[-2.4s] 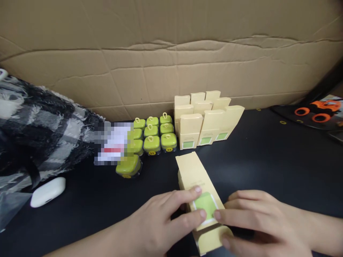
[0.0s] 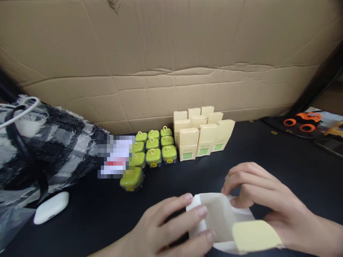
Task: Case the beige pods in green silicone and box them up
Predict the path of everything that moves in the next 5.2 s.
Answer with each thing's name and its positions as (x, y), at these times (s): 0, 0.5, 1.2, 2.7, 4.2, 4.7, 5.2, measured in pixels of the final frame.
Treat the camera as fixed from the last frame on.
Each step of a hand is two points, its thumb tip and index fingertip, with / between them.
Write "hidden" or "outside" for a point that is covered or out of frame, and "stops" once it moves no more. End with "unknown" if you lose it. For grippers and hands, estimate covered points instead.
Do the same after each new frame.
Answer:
beige carton with green label: (228, 223) (202, 222) (192, 222) (197, 236) (189, 225) (189, 218) (185, 215)
pod in green silicone case: (169, 154) (169, 154) (169, 154) (173, 177) (188, 215) hidden hidden
left hand: (197, 253)/(206, 238) (202, 234)/(195, 182) outside/(200, 191) outside/(198, 209) (162, 207)/(174, 183) (181, 205)/(183, 198) (183, 204)/(186, 199)
right hand: (237, 235)/(248, 216) outside/(203, 187) (200, 244)/(194, 192) (177, 195)/(164, 172) (225, 219)/(229, 214) outside/(201, 223) (203, 204)/(193, 200)

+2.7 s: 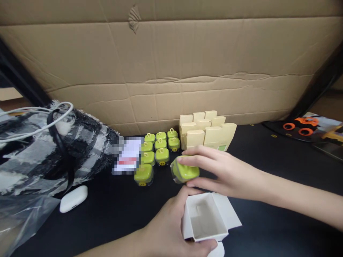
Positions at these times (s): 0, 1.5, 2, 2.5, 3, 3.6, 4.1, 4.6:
beige carton with green label: (207, 218) (202, 203) (202, 199) (200, 195) (199, 196) (200, 197) (248, 144) (239, 137)
pod in green silicone case: (185, 170) (199, 202) hidden hidden hidden hidden hidden hidden
left hand: (213, 249)/(206, 199) (177, 194)/(185, 177) (192, 194)/(193, 189) (194, 193)/(195, 191) (191, 192)/(195, 188) (190, 192)/(194, 193) (189, 186)/(191, 183) (190, 189)/(192, 185)
right hand: (189, 184)/(178, 165) (231, 206)/(234, 199) (231, 252)/(210, 207) (211, 194)/(203, 188) (209, 194)/(199, 186) (207, 233)/(195, 191) (251, 147)/(243, 135) (226, 142)/(227, 131)

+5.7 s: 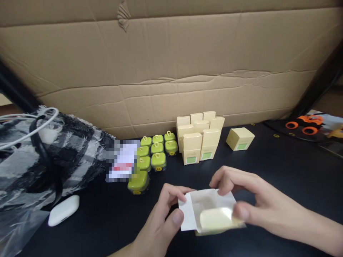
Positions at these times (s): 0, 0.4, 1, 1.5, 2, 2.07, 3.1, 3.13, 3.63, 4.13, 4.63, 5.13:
beige carton with green label: (212, 213) (208, 216) (213, 241) (213, 241) (200, 227) (201, 228) (200, 210) (200, 210) (204, 209) (203, 208) (204, 211) (255, 171)
pod in green silicone case: (159, 161) (159, 161) (157, 162) (164, 180) (207, 205) (208, 205) (198, 204) (198, 204) hidden hidden hidden hidden
left hand: (178, 209)/(184, 205) outside/(180, 205) outside/(182, 224) outside/(183, 219) (204, 237)/(181, 202) (203, 235)/(181, 202) (197, 251)/(178, 200) (196, 247)/(182, 201) outside/(198, 210) (202, 246)/(184, 195) (202, 242)/(196, 199) (189, 217)/(183, 181)
right hand: (235, 216)/(230, 203) (228, 253)/(212, 208) (156, 166)/(156, 155) (166, 188)/(167, 174) (216, 220)/(211, 199) (218, 221)/(210, 205) (223, 230)/(213, 197) (226, 237)/(212, 200) outside/(212, 208) (208, 194)/(198, 193) (212, 215)/(203, 200) (265, 172)/(252, 163)

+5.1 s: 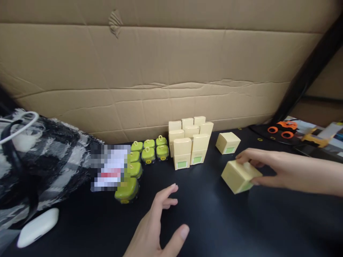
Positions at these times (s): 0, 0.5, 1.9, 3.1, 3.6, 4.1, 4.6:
beige carton with green label: (240, 176) (236, 152) (234, 154) stops
beige carton with green label: (199, 149) (199, 149) (198, 223) (191, 226) (194, 239) (189, 229) (187, 226)
pod in green silicone case: (127, 191) (127, 191) (127, 191) (127, 191) (135, 194) (186, 195) (186, 220)
left hand: (178, 226)/(173, 189) (174, 217)/(175, 187) outside/(176, 220) outside/(178, 205) outside/(187, 213) (197, 254)/(179, 203) outside/(176, 198)
right hand: (249, 176)/(238, 168) (235, 151)/(233, 141) (229, 229)/(223, 218) (171, 199)/(169, 182) (135, 208)/(134, 188) (198, 208)/(186, 185) (200, 234)/(186, 225)

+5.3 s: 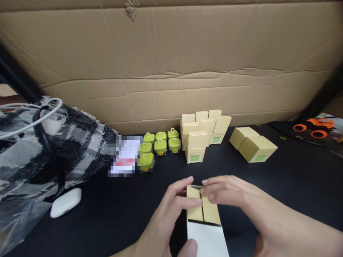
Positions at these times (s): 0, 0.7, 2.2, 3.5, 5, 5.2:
beige carton with green label: (204, 211) (210, 214) (265, 151) stops
beige carton with green label: (196, 147) (196, 147) (196, 147) (222, 218) (211, 230) (212, 232)
left hand: (198, 248)/(202, 206) (204, 243)/(195, 191) (194, 220)/(198, 196) (199, 233)/(203, 198) outside/(199, 216) outside/(202, 219)
right hand: outside/(208, 204) (210, 195)/(201, 197) (273, 148)/(260, 137) outside/(203, 215) (141, 174)/(144, 157) (150, 177)/(152, 165)

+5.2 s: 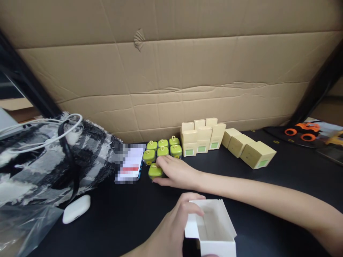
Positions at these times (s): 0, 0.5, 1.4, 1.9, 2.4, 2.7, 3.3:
beige carton with green label: (213, 227) (213, 228) (210, 212) (210, 205) (210, 206) (211, 207) (211, 209)
pod in green silicone case: (156, 171) (211, 195) hidden hidden hidden hidden hidden
left hand: outside/(204, 215) (216, 254)/(191, 207) (214, 256)/(200, 205) (210, 249)/(200, 202) (206, 233)/(201, 188) (206, 235)/(200, 190) (211, 245)/(200, 196)
right hand: (155, 181)/(156, 170) (219, 209)/(217, 185) (226, 243)/(209, 192) (219, 200)/(207, 186) (215, 197)/(202, 189) (215, 200)/(201, 191) (218, 206)/(202, 194)

